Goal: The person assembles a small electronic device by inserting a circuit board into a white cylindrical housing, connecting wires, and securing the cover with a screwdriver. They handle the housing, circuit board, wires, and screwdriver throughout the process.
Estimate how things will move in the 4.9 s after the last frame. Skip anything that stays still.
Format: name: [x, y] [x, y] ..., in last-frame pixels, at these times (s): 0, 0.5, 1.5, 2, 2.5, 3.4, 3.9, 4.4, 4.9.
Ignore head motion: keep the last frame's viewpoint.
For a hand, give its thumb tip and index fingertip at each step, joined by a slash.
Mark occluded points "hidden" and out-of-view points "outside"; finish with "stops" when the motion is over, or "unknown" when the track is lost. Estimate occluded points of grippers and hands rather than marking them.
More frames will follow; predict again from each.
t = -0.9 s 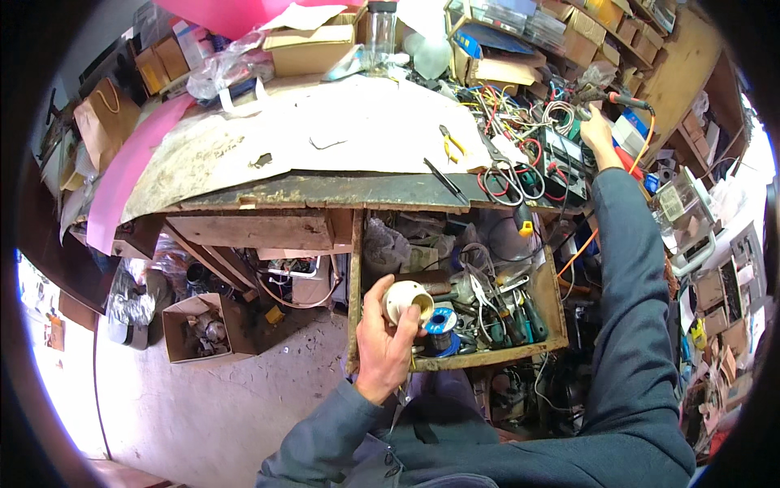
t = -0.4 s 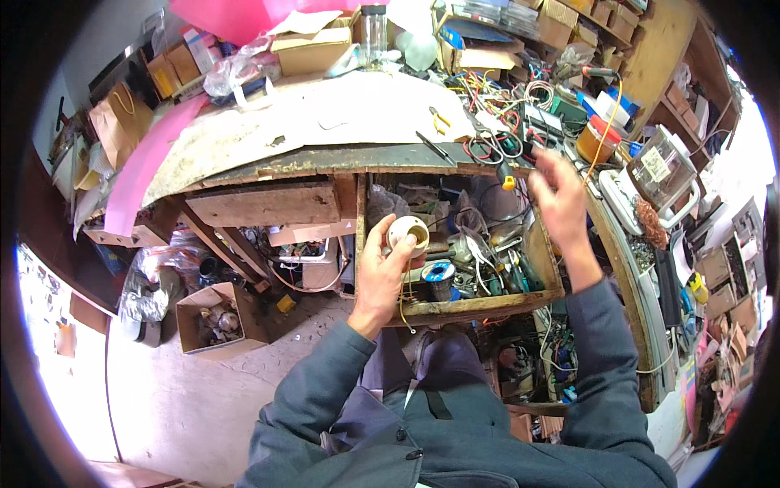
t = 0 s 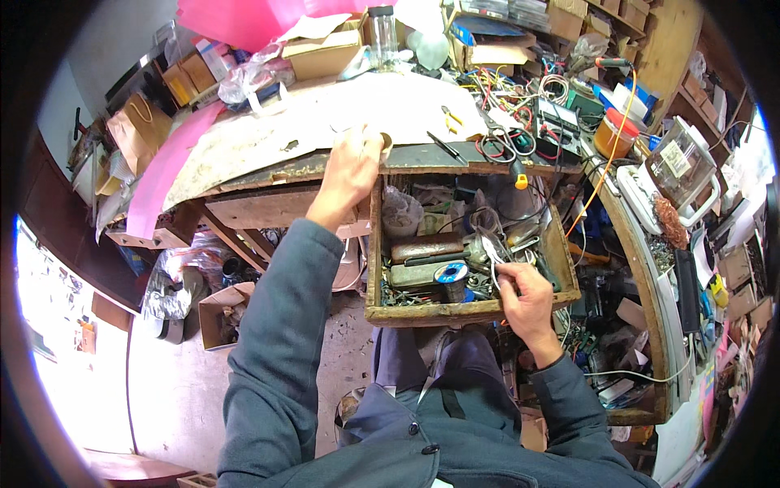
white cylindrical housing with yellow wire: [381, 145] [365, 118] [370, 129] stops
blue solder wire spool: [452, 281] [452, 281] [599, 291] hidden hidden hidden hidden hidden hidden
black pen-shaped tool: [433, 259] [433, 259] [433, 259] [433, 259] [433, 259] [433, 259] [433, 253] [421, 301] [421, 301]
left hand: [378, 139]/[376, 140] [373, 109]/[362, 105] [505, 318]/[489, 302] [501, 330]/[490, 314] [502, 324]/[496, 317] [514, 321]/[504, 301] [468, 351]/[471, 328] [274, 386]/[269, 358] unknown
right hand: [502, 279]/[501, 266] [490, 279]/[492, 269] [600, 282]/[609, 275] [569, 236]/[579, 225] [573, 233]/[578, 226] [510, 247]/[507, 239] [465, 250]/[463, 243] [488, 274]/[486, 267] [614, 387]/[641, 416]

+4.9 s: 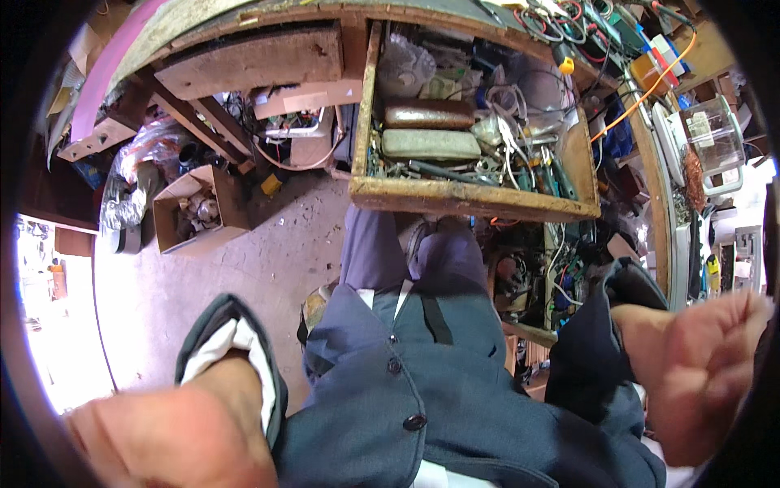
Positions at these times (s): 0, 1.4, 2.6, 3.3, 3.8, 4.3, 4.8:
brown glasses case: [428, 115] [469, 140] [499, 150] [458, 128] [452, 130] [441, 165] [440, 107]
thin-framed eyeglasses: hidden hidden hidden [482, 140] [453, 143] [443, 176] hidden
right hand: [700, 341]/[716, 381] [532, 104]/[531, 104] [551, 91]/[544, 89] [554, 111]/[554, 110] [518, 139]/[516, 124] [473, 206]/[479, 133] [472, 118]/[476, 112]

